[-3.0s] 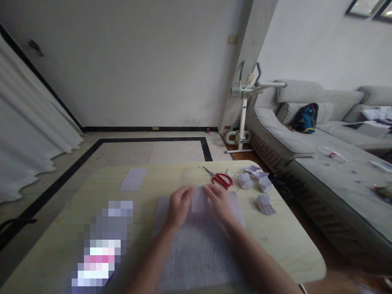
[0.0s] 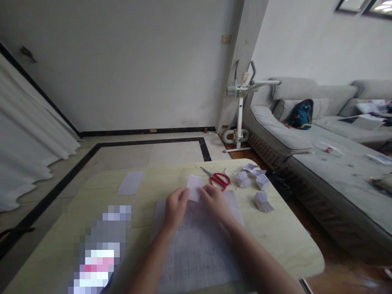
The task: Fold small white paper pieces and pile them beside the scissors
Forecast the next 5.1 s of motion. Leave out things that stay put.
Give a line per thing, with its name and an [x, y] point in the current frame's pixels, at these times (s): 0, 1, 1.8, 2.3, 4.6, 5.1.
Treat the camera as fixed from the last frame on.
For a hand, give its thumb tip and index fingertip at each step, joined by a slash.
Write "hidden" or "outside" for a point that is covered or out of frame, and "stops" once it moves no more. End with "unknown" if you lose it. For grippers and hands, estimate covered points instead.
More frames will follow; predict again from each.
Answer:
left hand: [190, 190]/[191, 196] [189, 189]/[192, 194] [185, 187]/[188, 187] [185, 187]/[188, 189] unknown
right hand: [200, 188]/[202, 198] [200, 190]/[202, 199] [201, 189]/[203, 197] [196, 198]/[196, 194] [203, 187]/[206, 194] [202, 187]/[205, 193]

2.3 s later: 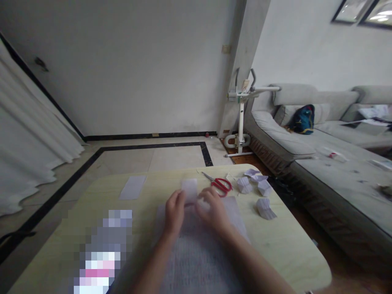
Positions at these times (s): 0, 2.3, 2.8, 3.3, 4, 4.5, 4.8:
small white paper piece: [190, 190] [198, 195] [198, 195] [198, 193] [195, 207] stops
right hand: [197, 203]/[198, 200] [204, 192]/[207, 199] [204, 192]/[206, 198] [205, 191]/[207, 198] [199, 196]/[202, 204] stops

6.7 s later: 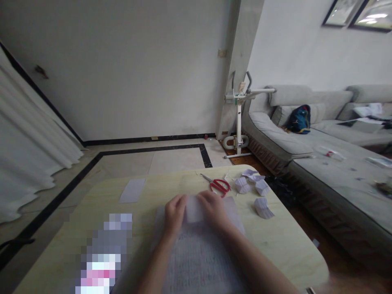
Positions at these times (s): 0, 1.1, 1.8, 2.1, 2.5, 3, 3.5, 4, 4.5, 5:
left hand: [188, 196]/[187, 205] [188, 198]/[190, 203] [187, 198]/[190, 205] [187, 198]/[189, 205] [190, 197]/[192, 201] [187, 196]/[190, 199] [187, 196]/[188, 198] stops

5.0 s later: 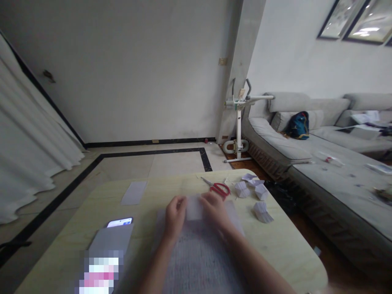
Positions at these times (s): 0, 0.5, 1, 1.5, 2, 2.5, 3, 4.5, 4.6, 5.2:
small white paper piece: [194, 208] [196, 205] [195, 202] [196, 199] [197, 199] [198, 196] [199, 196] [196, 201] stops
left hand: [188, 198]/[187, 200] [189, 199]/[189, 201] [190, 199]/[191, 202] [191, 199]/[191, 201] [192, 200]/[192, 203] [191, 201]/[192, 208] [192, 202]/[191, 211] [191, 200]/[191, 203] [191, 200]/[191, 203] [189, 199]/[190, 198]

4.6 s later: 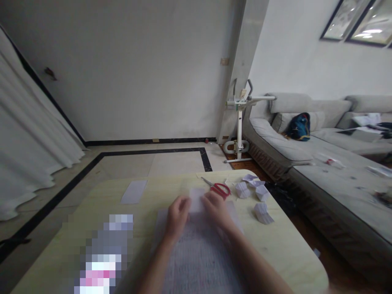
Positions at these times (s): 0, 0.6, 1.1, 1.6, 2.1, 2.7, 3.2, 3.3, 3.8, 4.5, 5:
left hand: [191, 200]/[191, 203] [189, 199]/[190, 198] [191, 199]/[190, 198] [191, 199]/[192, 196] [196, 203]/[187, 189] [196, 202]/[196, 200] stops
right hand: [202, 198]/[204, 204] [201, 200]/[202, 202] [200, 201]/[199, 200] [205, 206]/[197, 205] [199, 202]/[195, 201] [199, 201]/[198, 202] [199, 201]/[198, 202] [199, 201]/[198, 203] [198, 201]/[198, 204] [198, 200]/[198, 205] [197, 203]/[203, 212]

